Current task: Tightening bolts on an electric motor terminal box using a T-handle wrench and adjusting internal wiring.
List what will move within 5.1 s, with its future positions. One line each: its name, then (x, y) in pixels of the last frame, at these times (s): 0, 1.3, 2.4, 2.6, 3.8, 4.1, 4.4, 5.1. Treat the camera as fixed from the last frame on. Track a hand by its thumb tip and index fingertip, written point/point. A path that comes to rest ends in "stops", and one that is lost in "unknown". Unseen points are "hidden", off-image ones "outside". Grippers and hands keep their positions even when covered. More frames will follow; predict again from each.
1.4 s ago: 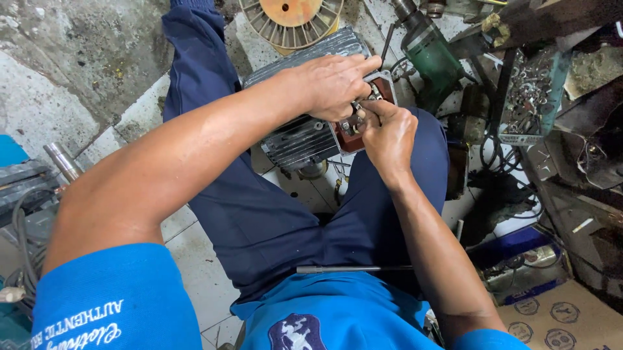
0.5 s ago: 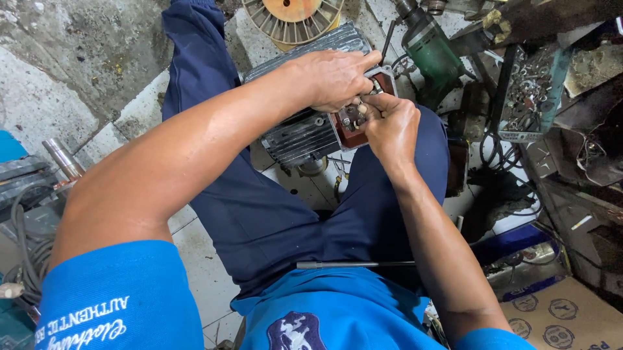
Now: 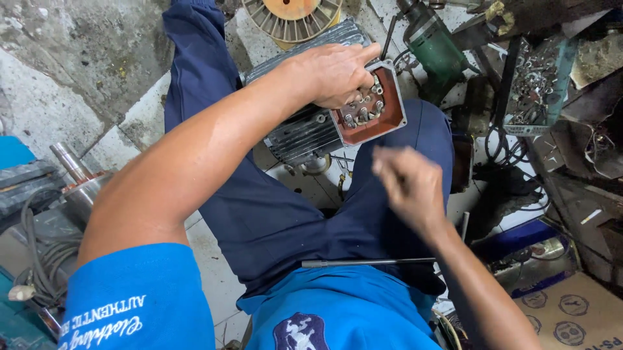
metal T-handle socket wrench: (380, 262) (429, 251) (376, 199) (375, 201) (370, 218) stops
needle-nose pliers with yellow-black handles: (345, 176) (345, 176) (345, 176) (344, 177) (344, 183) (336, 188) (352, 194) (400, 132)
left hand: (353, 90)/(357, 91) (355, 80)/(353, 76) (353, 102)/(353, 95) (352, 103)/(353, 95) (354, 105)/(355, 96) (355, 104)/(355, 96) (355, 103)/(356, 95) (339, 104)/(358, 97)
right hand: (380, 167)/(375, 156) (384, 220)/(396, 214) (327, 181)/(338, 178) (326, 182)/(335, 185) (346, 190)/(354, 194) (347, 190)/(337, 184) (348, 199)/(352, 197) (408, 134)/(423, 131)

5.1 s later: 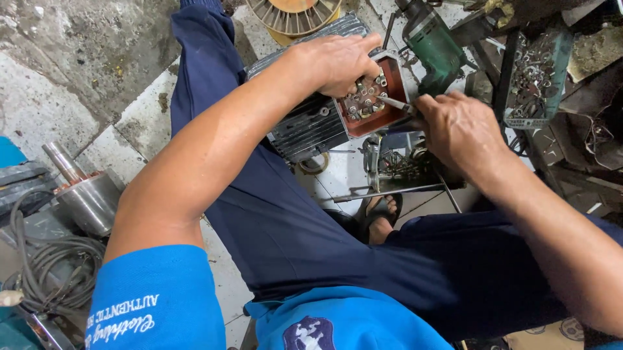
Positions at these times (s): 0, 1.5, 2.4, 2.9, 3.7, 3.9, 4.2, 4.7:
needle-nose pliers with yellow-black handles: (409, 108) (402, 94) (399, 86) (399, 83) (400, 89) (402, 88) (406, 119) (392, 119)
left hand: (345, 91)/(364, 82) (346, 73)/(354, 79) (336, 89)/(360, 84) (344, 89)/(356, 84) (349, 83)/(351, 88) (351, 81)/(357, 86) (358, 86)/(358, 84) (360, 87)/(356, 83)
right hand: (416, 117)/(431, 113) (410, 94)/(419, 94) (412, 77)/(417, 73) (408, 75)/(418, 68) (383, 94)/(407, 87) (400, 90)/(405, 88) (405, 134)/(420, 144) (397, 135)/(401, 144)

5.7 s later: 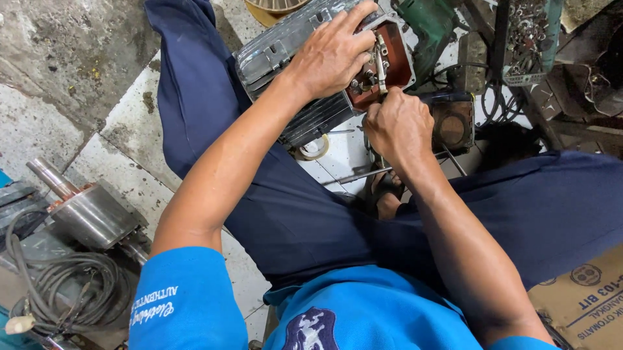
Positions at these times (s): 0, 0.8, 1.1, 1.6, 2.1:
needle-nose pliers with yellow-black handles: (383, 87) (379, 85) (380, 84) (392, 99) (386, 67)
right hand: (382, 107)/(392, 118) (377, 103)/(386, 115) (376, 101)/(389, 107) (393, 114)/(406, 118) (378, 73)/(385, 69)

